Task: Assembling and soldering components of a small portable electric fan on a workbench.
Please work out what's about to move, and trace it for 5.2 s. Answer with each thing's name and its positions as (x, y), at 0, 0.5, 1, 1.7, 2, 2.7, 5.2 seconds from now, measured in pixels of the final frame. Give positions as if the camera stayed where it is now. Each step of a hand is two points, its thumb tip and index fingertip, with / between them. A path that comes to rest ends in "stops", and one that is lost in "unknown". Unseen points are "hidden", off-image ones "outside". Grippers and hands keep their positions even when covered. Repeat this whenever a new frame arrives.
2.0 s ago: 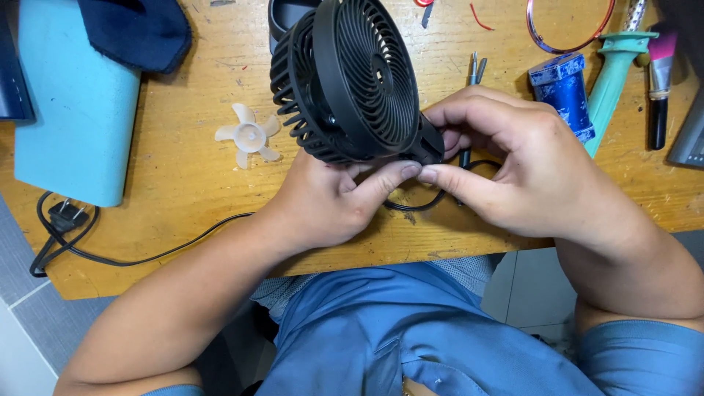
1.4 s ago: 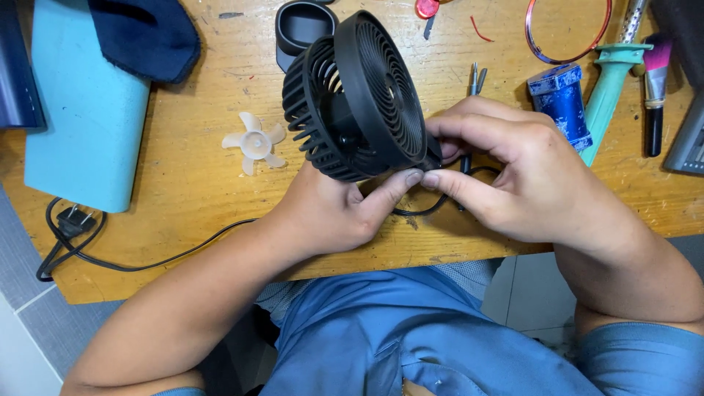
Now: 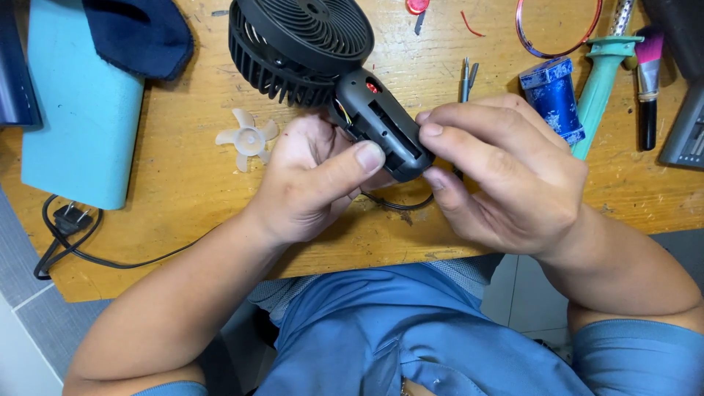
black fan rear housing with motor and handle: (303, 82) (293, 90) (286, 93) (288, 121) (289, 127) (294, 140) (348, 41)
black fan front grille with handle shell: (330, 49) (315, 49) (306, 51) (301, 75) (296, 76) (299, 85) (388, 4)
translucent plastic fan blade: (249, 140) (249, 140) (249, 140) (249, 140) (249, 140) (249, 140) (278, 158)
left hand: (378, 155)/(402, 128) (385, 156)/(393, 121) (384, 147)/(397, 122) (395, 170)/(402, 148) (397, 173)/(402, 136) (404, 191)/(390, 123) (409, 141)/(408, 163)
right hand: (430, 169)/(428, 131) (437, 165)/(433, 139) (429, 164)/(429, 134) (414, 186)/(419, 139) (408, 190)/(409, 131) (404, 194)/(409, 142) (259, 207)/(253, 165)

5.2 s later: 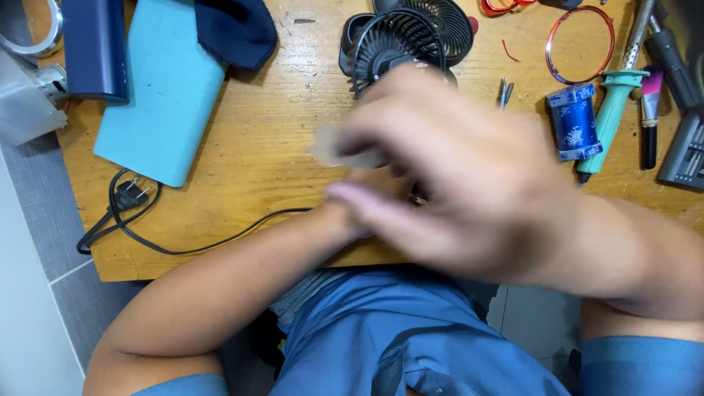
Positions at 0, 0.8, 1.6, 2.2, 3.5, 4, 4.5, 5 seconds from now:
black fan rear housing with motor and handle: (396, 55) (405, 109) (406, 115) (403, 116) (403, 118) (413, 120) (425, 119) (425, 122)
black fan front grille with handle shell: (445, 27) (445, 27) (445, 27) (445, 27) (445, 27) (446, 22) (424, 22) (422, 26)
translucent plastic fan blade: (333, 146) (440, 99) (435, 101) (442, 100) (439, 114) (466, 101) stops
left hand: (443, 141)/(435, 164) (451, 164)/(446, 171) (451, 174)/(426, 198) (446, 171)/(428, 194) (445, 177)/(417, 194) (449, 192)/(420, 196) (448, 184)/(432, 135) (450, 191)/(437, 146)
right hand: (335, 176)/(338, 138) (443, 114)/(456, 70) (424, 127)/(452, 81) (437, 112)/(460, 91) (433, 140)/(461, 109) (460, 146)/(488, 88) (455, 138)/(481, 96) (452, 141)/(483, 101)

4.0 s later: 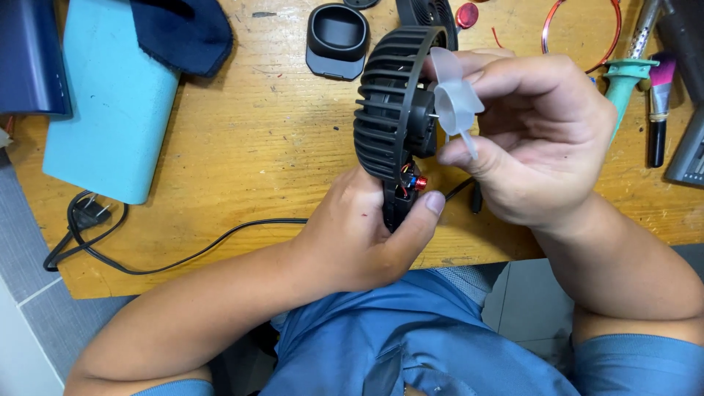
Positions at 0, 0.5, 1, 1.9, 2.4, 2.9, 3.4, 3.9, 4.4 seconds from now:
black fan rear housing with motor and handle: (396, 123) (410, 121) (411, 125) (394, 109) (429, 131) (428, 129) (425, 122) (426, 121) (420, 119)
black fan front grille with handle shell: (427, 13) (403, 12) (401, 16) (382, 17) (393, 67) (399, 84) stops
translucent plastic fan blade: (455, 102) (451, 99) (451, 101) (435, 102) (466, 145) (462, 137) (461, 125) (461, 125) (447, 123)
left hand: (437, 204)/(406, 207) (436, 195)/(419, 139) (439, 202)/(425, 150) (421, 188)/(402, 191) (413, 216)/(403, 209) (412, 212)/(411, 205) (412, 215)/(406, 216) (414, 211)/(406, 212) (414, 214)/(411, 215)
right hand: (447, 156)/(478, 89) (441, 147)/(470, 99) (437, 152)/(473, 106) (464, 125)/(458, 91) (473, 157)/(453, 53) (468, 151)/(457, 54) (455, 152)/(446, 46) (459, 147)/(459, 41) (439, 153)/(462, 103)

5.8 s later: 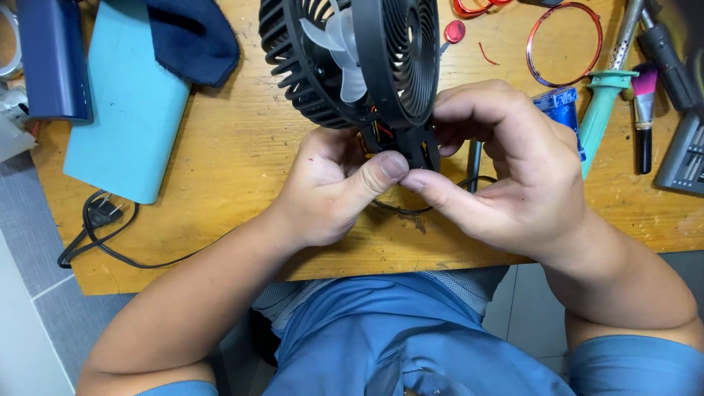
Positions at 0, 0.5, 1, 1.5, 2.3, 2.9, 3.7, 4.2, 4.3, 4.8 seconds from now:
black fan rear housing with motor and handle: (319, 82) (316, 87) (309, 121) (272, 107) (297, 102) (300, 95) (334, 61) (390, 87) (392, 89) (399, 63)
black fan front grille with handle shell: (405, 68) (391, 69) (354, 127) (357, 94) (346, 67) (322, 55) (337, 38) (399, 79) (402, 85) (459, 74)
translucent plastic fan blade: (344, 46) (335, 55) (301, 113) (322, 91) hidden hidden hidden hidden hidden hidden
left hand: (402, 163)/(417, 131) (404, 168)/(422, 129) (395, 203)/(412, 137) (397, 199)/(413, 116) (403, 151)/(402, 86) (389, 138)/(395, 104) (368, 128)/(391, 102) (385, 145)/(401, 124) (386, 146)/(401, 128) (399, 153)/(399, 115)
right hand: (408, 178)/(443, 112) (406, 185)/(438, 118) (407, 212)/(446, 163) (406, 212)/(436, 153) (402, 176)/(421, 110) (396, 155)/(405, 89) (403, 174)/(410, 90) (424, 130)/(407, 103) (422, 132)/(406, 108) (425, 126)/(419, 104)

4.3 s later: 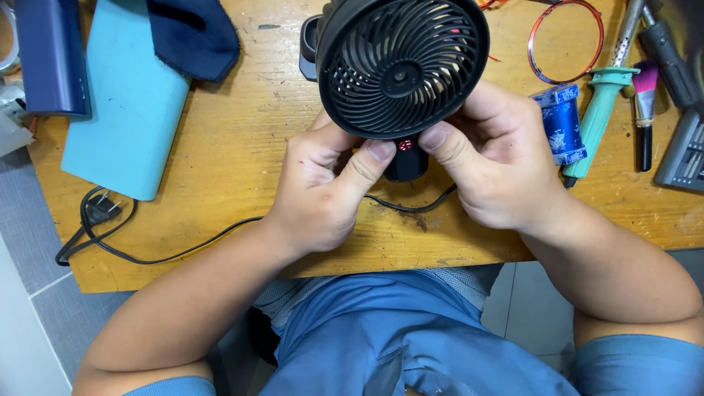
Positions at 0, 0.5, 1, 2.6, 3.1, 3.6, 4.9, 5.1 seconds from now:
black fan rear housing with motor and handle: (393, 86) (400, 59) (507, 122) (477, 140) (460, 119) (488, 105) (450, 116) (476, 93)
black fan front grille with handle shell: (403, 81) (460, 70) (528, 162) (470, 97) (439, 91) (447, 89) (449, 75) (488, 45)
left hand: (387, 142)/(402, 125) (400, 150)/(399, 111) (434, 186)/(432, 126) (340, 236)/(355, 164) outside unknown
right hand: (423, 128)/(406, 105) (425, 123)/(419, 100) (682, 116)/(528, 62) (500, 134)/(497, 33) (448, 117)/(477, 28) (453, 134)/(494, 21) (538, 25)/(444, 51) (535, 72)/outside

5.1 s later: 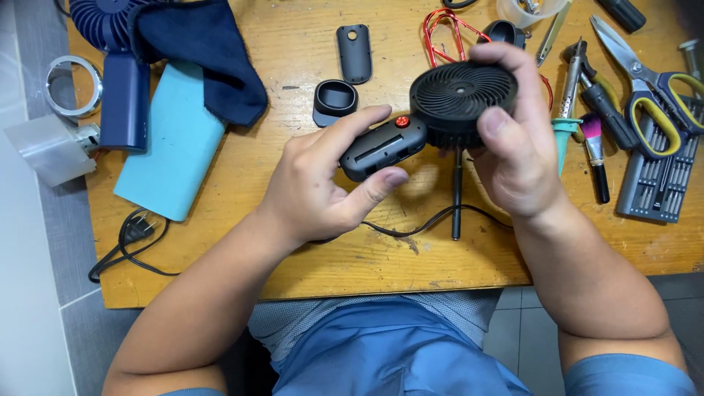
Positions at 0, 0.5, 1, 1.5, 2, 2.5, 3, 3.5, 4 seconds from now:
black fan rear housing with motor and handle: (445, 132) (439, 117) (427, 119) (432, 127) (428, 129) (418, 144) (404, 137) (376, 98) (356, 190)
black fan front grille with handle shell: (451, 99) (447, 123) (435, 129) (442, 141) (437, 144) (425, 163) (404, 151) (368, 128) (343, 217)
left hand: (402, 177)/(390, 117) (400, 173)/(414, 161) (396, 175)/(398, 159) (403, 189)/(408, 154) (408, 182)/(401, 161) (403, 164)/(406, 122) (384, 143)/(384, 120) (349, 137)/(342, 80) (380, 205)/(363, 163)
right hand: (483, 117)/(469, 60) (461, 131)/(476, 45) (450, 136)/(461, 54) (486, 109)/(447, 69) (483, 114)/(443, 77) (473, 138)/(436, 129) (445, 147)/(419, 130) (398, 183)/(413, 155) (414, 204)/(405, 181)

